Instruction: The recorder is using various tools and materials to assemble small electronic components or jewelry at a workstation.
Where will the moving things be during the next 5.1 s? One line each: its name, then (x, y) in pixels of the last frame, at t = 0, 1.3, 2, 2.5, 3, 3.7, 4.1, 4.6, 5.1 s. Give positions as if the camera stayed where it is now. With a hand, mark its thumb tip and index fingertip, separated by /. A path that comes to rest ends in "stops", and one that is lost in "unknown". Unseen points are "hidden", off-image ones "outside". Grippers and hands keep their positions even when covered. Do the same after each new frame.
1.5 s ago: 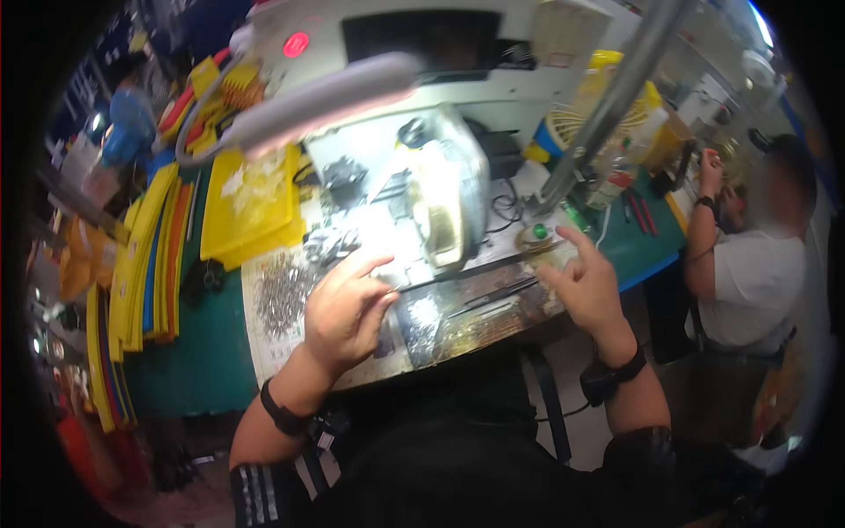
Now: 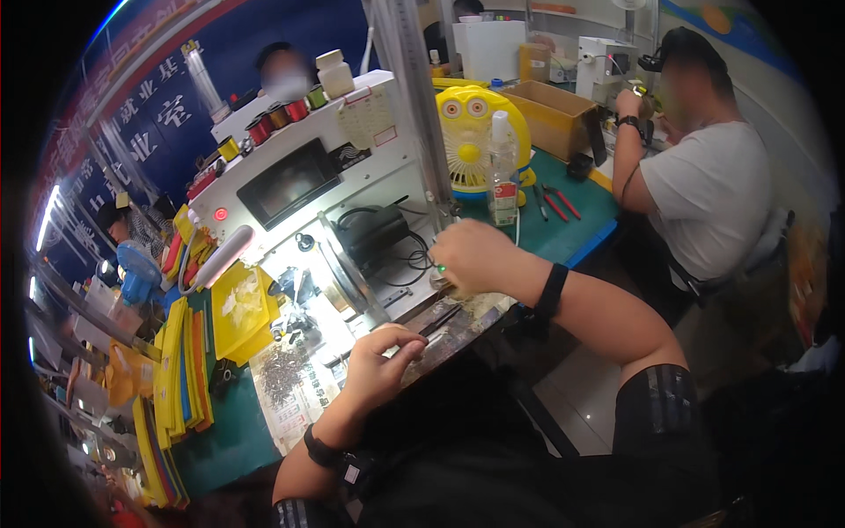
small fishhook with clear line: (428, 342) (354, 345) (322, 380) (367, 376) (384, 383) (379, 385) (386, 394) (497, 338) (559, 299)
left hand: (418, 344)/(420, 343) (355, 359)/(350, 357) (330, 361)/(327, 362) (369, 382)/(361, 377) (382, 390)/(377, 384) (377, 389)/(370, 387) (382, 397)/(372, 390) (393, 390)/(389, 379) (488, 355)/(502, 318)
right hand: (438, 278)/(435, 268) (377, 351)/(362, 344) outside (393, 352)/(386, 352) (409, 381)/(399, 383) (399, 387)/(389, 373) (397, 399)/(399, 394) (570, 389)/(571, 389) (566, 302)/(563, 305)

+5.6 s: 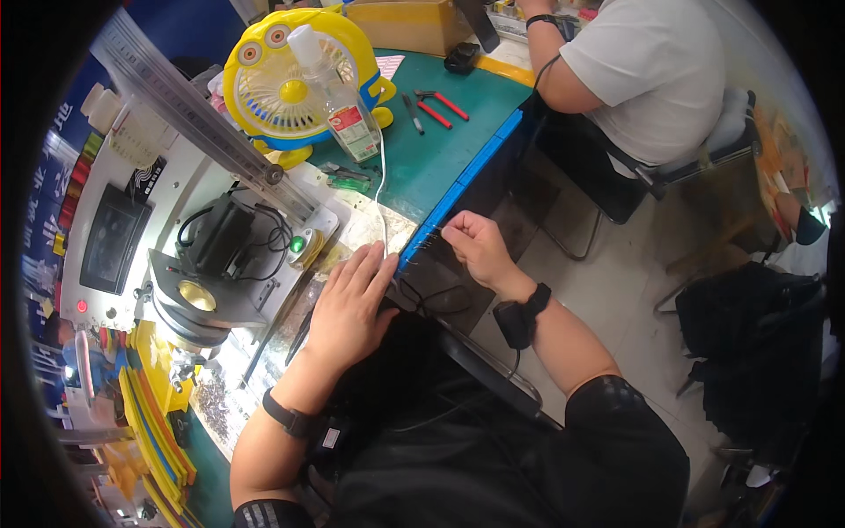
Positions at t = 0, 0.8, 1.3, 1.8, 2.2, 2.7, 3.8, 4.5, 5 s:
left hand: (389, 314)/(393, 257) (405, 306)/(416, 243) (407, 305)/(417, 243) (323, 387)/(307, 342) (246, 448)/(236, 437) (231, 453)/(229, 450) (185, 393)/(188, 400) (153, 377)/(138, 369) (178, 377)/(169, 368)
right hand: (446, 229)/(446, 233) (444, 250)/(448, 247) (447, 246)/(451, 242) (453, 256)/(455, 254) (321, 358)/(313, 358) (251, 436)/(240, 423) (274, 443)/(265, 435) stops

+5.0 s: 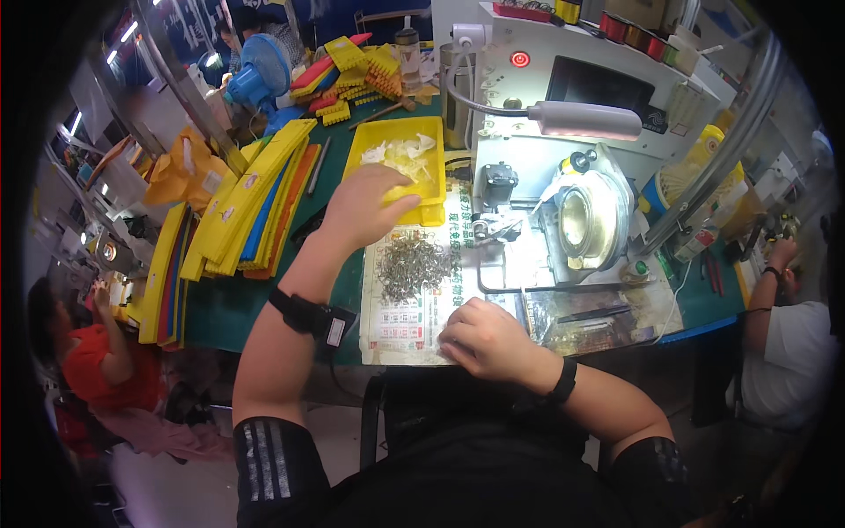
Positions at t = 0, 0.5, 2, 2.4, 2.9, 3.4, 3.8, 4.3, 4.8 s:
small metal fishhook: hidden hidden (464, 318) (480, 312) (458, 293) (518, 219) (512, 213) stops
left hand: (413, 204)/(403, 186) (408, 210)/(401, 187) (456, 321)/(456, 313) (436, 304)/(433, 301) (451, 299)/(447, 295) (496, 227)/(491, 212) (477, 201)/(472, 202) (455, 212)/(448, 212) (475, 246)/(463, 249)
right hand: (448, 349)/(451, 343) (456, 355)/(458, 346) (473, 347)/(471, 326) (487, 335)/(490, 317) (465, 294)/(469, 297) (531, 251)/(526, 254) (516, 228)/(516, 228) (511, 218)/(513, 222) (513, 218)/(511, 220)

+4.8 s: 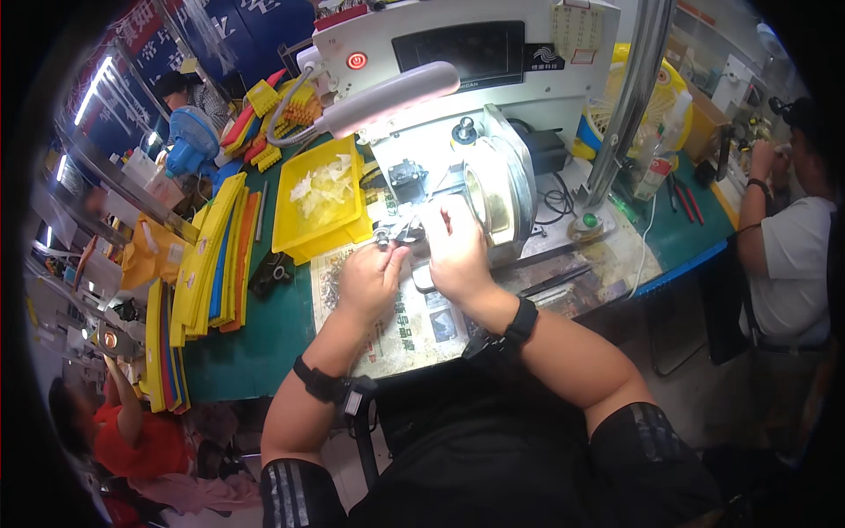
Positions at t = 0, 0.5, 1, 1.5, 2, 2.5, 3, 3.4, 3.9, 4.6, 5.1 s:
thin clear fishing line: hidden hidden (626, 111) (625, 165) (544, 203) (597, 78) (566, 176) (564, 253) (507, 353) (456, 280) (473, 207)
left hand: (403, 252)/(395, 258) (407, 281)/(378, 250) (414, 299)/(406, 283) (423, 308)/(418, 291) (435, 329)/(430, 312) (457, 336)/(455, 320) (474, 324)/(475, 303) (553, 269)/(549, 240) (485, 353)/(485, 347) (445, 289)/(443, 300) (471, 212)/(471, 212)
right hand: (426, 215)/(427, 216) (442, 281)/(438, 281) (630, 114)/(625, 115) (630, 161)/(615, 173) (549, 204)/(538, 208) (617, 77)/(592, 78) (586, 170)/(568, 175) (591, 181)/(575, 189) (591, 356)/(602, 295) (531, 175)/(525, 180) (490, 198)/(482, 188)

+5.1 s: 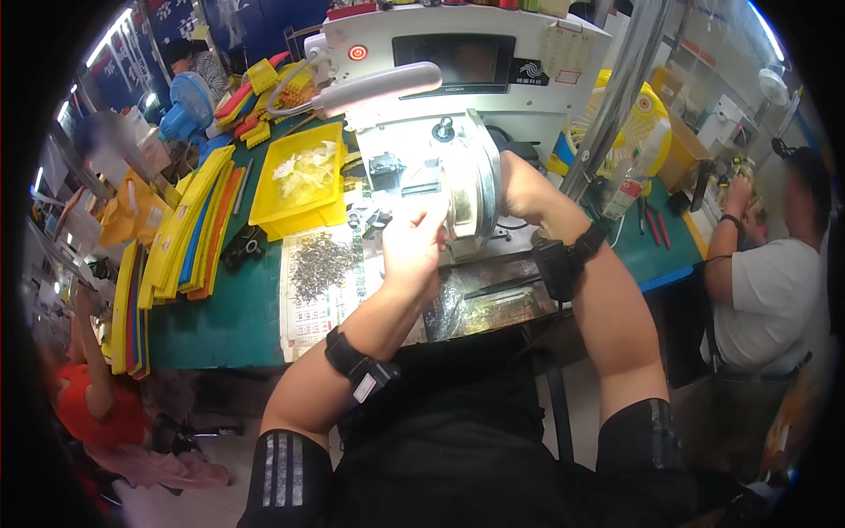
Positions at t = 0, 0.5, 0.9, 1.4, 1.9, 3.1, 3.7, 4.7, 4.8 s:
thin clear fishing line: (446, 202) (407, 189) (441, 222) (480, 208) (471, 210) hidden hidden hidden hidden
left hand: (443, 206)/(444, 206) (327, 207)/(331, 211) (342, 224)/(348, 234) (336, 223)/(342, 230) (333, 224)/(339, 231) (404, 326)/(397, 325) (467, 366)/(466, 337) (540, 413)/(587, 389) (545, 411)/(590, 386)
right hand: (463, 195)/(457, 186) (507, 171)/(519, 170) (542, 214)/(548, 218) (594, 187)/(597, 193) (580, 203)/(585, 203) (279, 413)/(297, 378) (438, 224)/(438, 216) (461, 350)/(471, 341) (462, 351)/(471, 341)

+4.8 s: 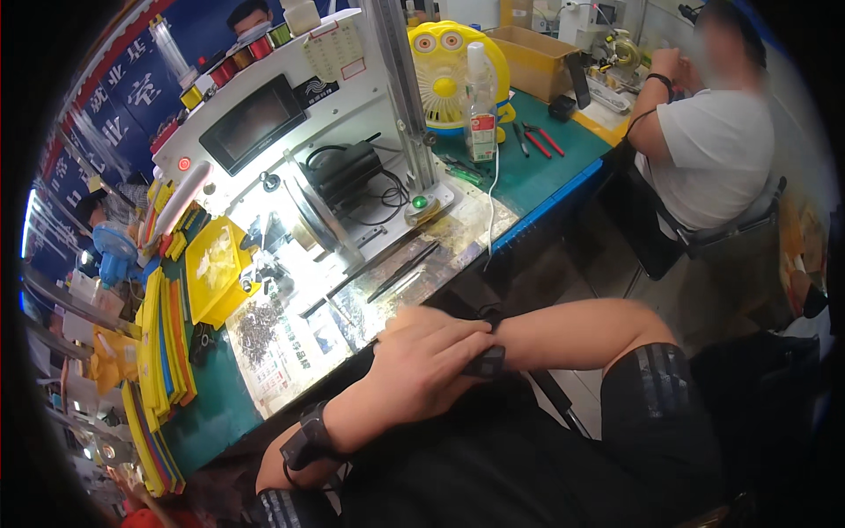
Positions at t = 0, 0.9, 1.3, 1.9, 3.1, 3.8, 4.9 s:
left hand: (471, 375)/(494, 335) (328, 379)/(322, 373) (337, 333)/(329, 331) (349, 315)/(343, 312) (249, 308)/(239, 285) (259, 312)/(257, 304) (467, 379)/(468, 311)
right hand: (387, 351)/(392, 338) (409, 341)/(408, 327) (299, 440)/(236, 416) (283, 457)/(246, 443) (330, 328)/(309, 294) (277, 274)/(276, 274) (244, 347)/(239, 336)

